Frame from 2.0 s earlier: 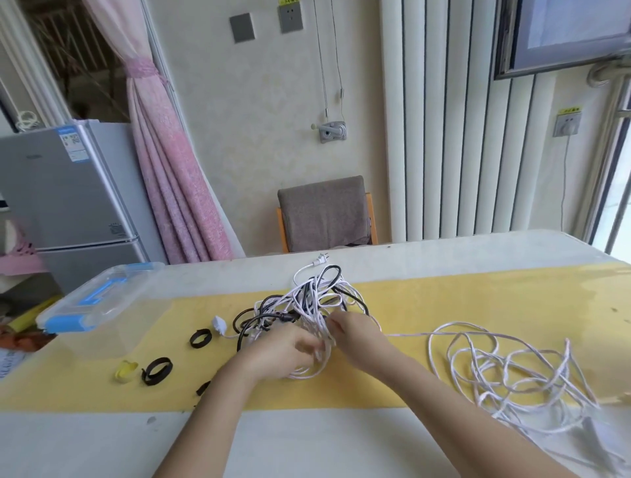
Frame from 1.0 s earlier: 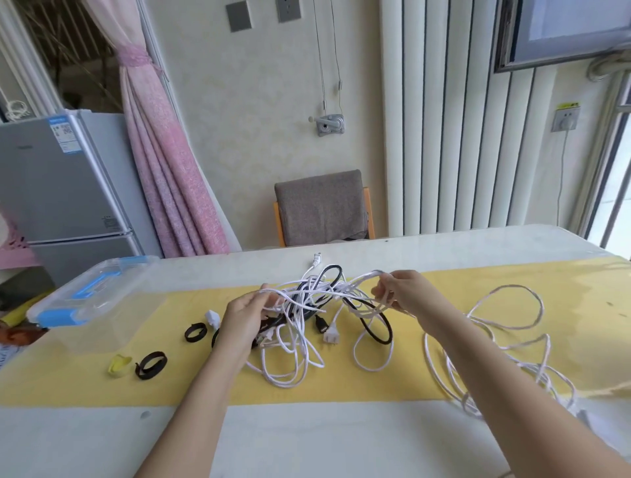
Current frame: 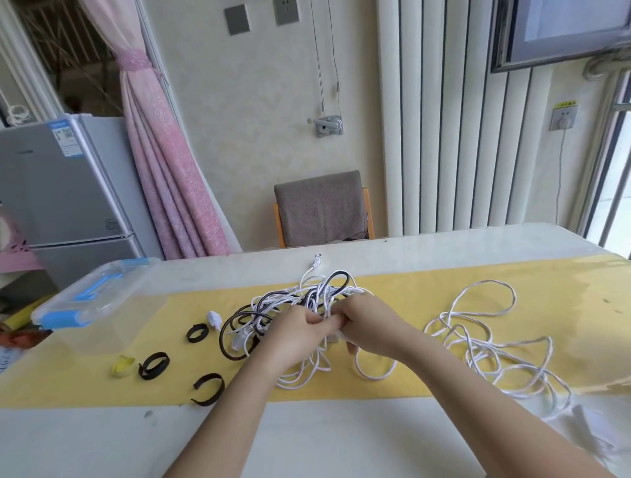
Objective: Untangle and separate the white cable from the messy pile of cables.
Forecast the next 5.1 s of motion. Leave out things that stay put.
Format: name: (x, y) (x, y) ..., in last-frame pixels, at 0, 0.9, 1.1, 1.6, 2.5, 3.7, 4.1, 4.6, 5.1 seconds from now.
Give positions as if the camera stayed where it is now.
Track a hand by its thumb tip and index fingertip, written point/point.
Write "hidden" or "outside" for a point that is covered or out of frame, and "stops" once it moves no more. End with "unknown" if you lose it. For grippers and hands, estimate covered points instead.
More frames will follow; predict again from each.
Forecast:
tangled bundle of black and white cables: (299, 313) (303, 327) (311, 330) (297, 330) (313, 341) (298, 312) (311, 316) (274, 289) (299, 309)
long white cable: (493, 355) (477, 366) (480, 355) (480, 355) (488, 354) (490, 355) (495, 358) (470, 365) (490, 358)
left hand: (344, 314)/(312, 339) (262, 311)/(235, 294) (291, 303)/(294, 273) (294, 292)/(290, 319) (311, 284)/(302, 321) (304, 265)/(298, 282) (329, 305)/(330, 283) (285, 286)/(277, 270) (317, 298)/(318, 295)
right hand: (351, 327)/(343, 338) (400, 335)/(404, 349) (375, 297)/(364, 308) (302, 324)/(327, 284) (350, 320)/(346, 314) (319, 280)/(305, 288) (336, 262)/(333, 271) (357, 266)/(356, 286) (343, 315)/(331, 321)

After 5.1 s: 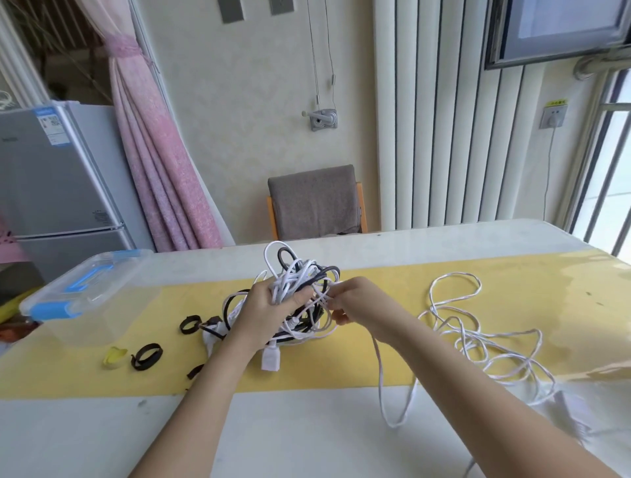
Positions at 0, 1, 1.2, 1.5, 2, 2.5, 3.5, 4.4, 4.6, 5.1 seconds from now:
tangled bundle of black and white cables: (294, 301) (303, 315) (303, 315) (299, 316) (293, 320) (259, 281) (302, 319) (311, 310) (326, 312) (331, 314)
long white cable: (478, 347) (483, 347) (479, 347) (477, 352) (474, 351) (467, 348) (479, 348) (454, 349) (459, 358) (453, 364)
left hand: (311, 289)/(313, 287) (285, 268)/(284, 296) (285, 269)/(294, 286) (310, 275)/(302, 276) (293, 276)/(277, 284) (218, 247)/(232, 245) (320, 289)/(282, 319) (253, 258)/(250, 249) (298, 259)/(275, 258) (336, 288)/(325, 300)
right hand: (336, 307)/(325, 313) (352, 316)/(340, 317) (338, 299)/(341, 309) (320, 296)/(330, 315) (318, 325)/(318, 340) (298, 321)/(289, 311) (341, 298)/(334, 286) (368, 248)/(377, 265) (373, 310)/(366, 321) (360, 316)/(368, 315)

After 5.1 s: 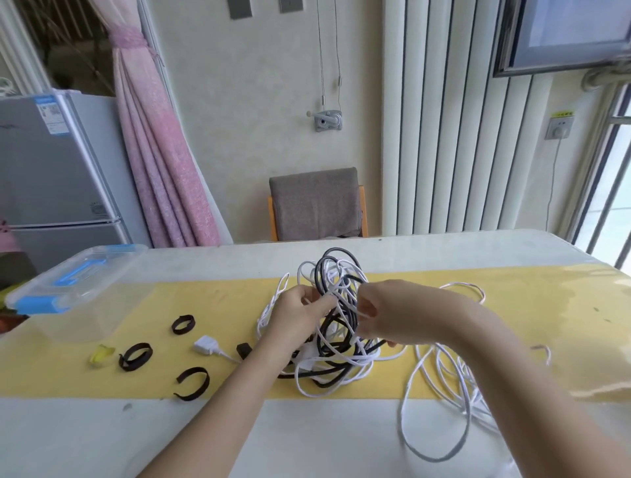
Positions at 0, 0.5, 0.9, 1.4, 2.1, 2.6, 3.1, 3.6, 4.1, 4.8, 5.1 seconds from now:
tangled bundle of black and white cables: (330, 320) (311, 290) (287, 327) (322, 309) (325, 296) (329, 271) (313, 278) (303, 277) (280, 226) (278, 313) (279, 327)
long white cable: (458, 379) (485, 358) (479, 358) (483, 362) (455, 368) (454, 374) (458, 355) (474, 367) (455, 366) (496, 384) (483, 391)
left hand: (336, 293)/(324, 305) (294, 258)/(301, 269) (276, 244)/(269, 278) (274, 276)/(274, 259) (288, 301)/(296, 300) (263, 279)/(269, 242) (308, 211)/(314, 240) (263, 230)/(251, 266) (223, 153)/(218, 170) (213, 295)/(212, 301) (275, 301)/(257, 328)
right hand: (361, 325)/(369, 323) (336, 254)/(334, 278) (314, 272)/(296, 267) (362, 270)/(357, 264) (371, 290)/(371, 274) (368, 257)/(345, 254) (313, 244)/(294, 251) (372, 224)/(391, 253) (350, 226)/(347, 241) (492, 337)/(514, 353) (400, 307)/(391, 309)

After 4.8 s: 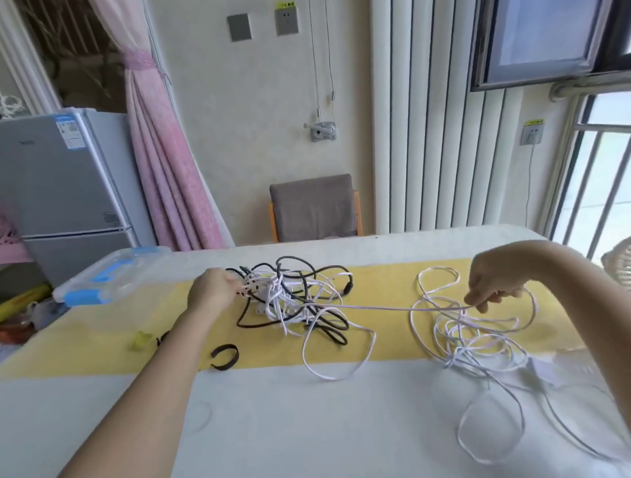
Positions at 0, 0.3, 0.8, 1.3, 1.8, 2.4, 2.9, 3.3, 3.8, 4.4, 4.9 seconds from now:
tangled bundle of black and white cables: (293, 299) (299, 306) (289, 305) (274, 291) (301, 305) (290, 309) (302, 314) (303, 312) (293, 298) (295, 303) (297, 324)
long white cable: (473, 337) (464, 345) (468, 333) (472, 339) (487, 335) (465, 335) (471, 335) (470, 327) (461, 329) (459, 319) (464, 337)
left hand: (238, 284)/(237, 289) (294, 284)/(280, 307) (288, 308)/(285, 309) (240, 270)/(235, 275) (282, 297)/(277, 284) (263, 295)/(280, 294) (282, 337)/(296, 316) (280, 310)/(283, 286) (277, 269)/(278, 271) (273, 313)/(270, 314) (242, 363)/(275, 374)
right hand: (470, 304)/(486, 314) (396, 284)/(390, 287) (310, 320)/(327, 322) (415, 247)/(424, 265) (322, 282)/(319, 288) (322, 299)/(325, 316) (340, 298)/(319, 303) (342, 301)/(313, 308) (304, 281)/(314, 296) (320, 286)/(339, 294) (332, 333)/(350, 348)

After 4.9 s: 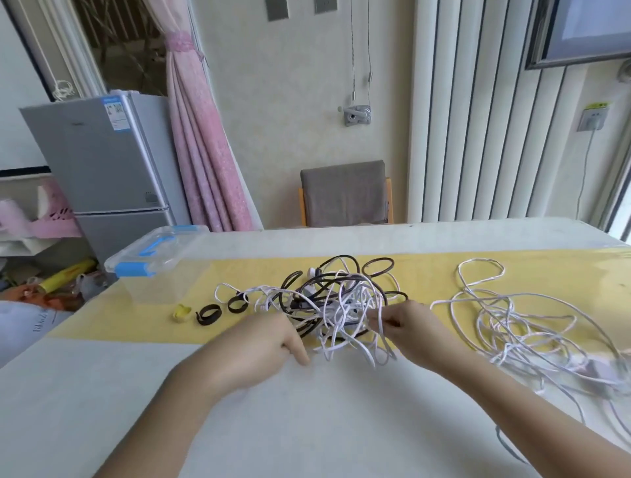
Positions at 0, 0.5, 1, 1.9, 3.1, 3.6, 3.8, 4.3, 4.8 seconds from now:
tangled bundle of black and white cables: (335, 306) (344, 310) (338, 317) (345, 320) (345, 264) (338, 230) (321, 249) (330, 303) (337, 287)
long white cable: (518, 330) (518, 331) (511, 331) (517, 332) (518, 331) (514, 322) (499, 327) (529, 320) (518, 327)
left hand: (282, 340)/(314, 352) (332, 290)/(320, 279) (330, 320)/(350, 325) (333, 308)/(336, 300) (348, 234)/(333, 241) (349, 164)/(336, 192) (362, 211)/(319, 198) (343, 259)/(350, 261) (331, 265)/(319, 280)
right hand: (371, 317)/(390, 333) (381, 320)/(378, 332) (366, 335)/(362, 341) (392, 331)/(384, 341) (375, 232)/(369, 243) (379, 201)/(373, 203) (371, 220)/(383, 234) (377, 274)/(380, 283) (361, 289)/(351, 298)

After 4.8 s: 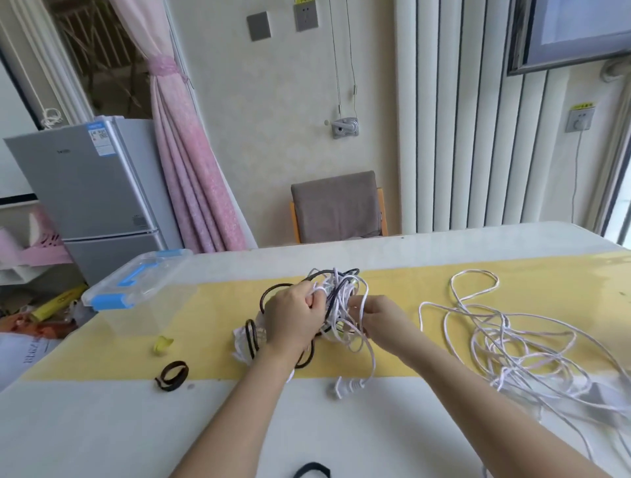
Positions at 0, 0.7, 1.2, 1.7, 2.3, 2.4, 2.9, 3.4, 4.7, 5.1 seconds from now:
tangled bundle of black and white cables: (320, 313) (328, 322) (332, 329) (334, 328) (336, 322) (338, 323) (336, 333) (336, 334) (335, 315) (344, 315)
long white cable: (513, 350) (510, 349) (507, 352) (509, 353) (514, 352) (515, 353) (507, 347) (503, 347) (488, 350) (492, 345)
left hand: (313, 290)/(301, 307) (338, 339)/(340, 325) (334, 331)/(331, 340) (345, 343)/(333, 351) (346, 312)/(318, 332) (352, 313)/(319, 328) (339, 362)/(338, 351) (329, 347)/(323, 353) (323, 269)/(344, 303) (346, 301)/(342, 299)
right hand: (347, 314)/(337, 324) (365, 330)/(359, 330) (355, 333)/(349, 340) (365, 353)/(357, 357) (352, 329)/(351, 340) (354, 332)/(354, 339) (379, 346)/(379, 351) (377, 354)/(384, 361) (380, 290)/(367, 297) (373, 284)/(390, 287)

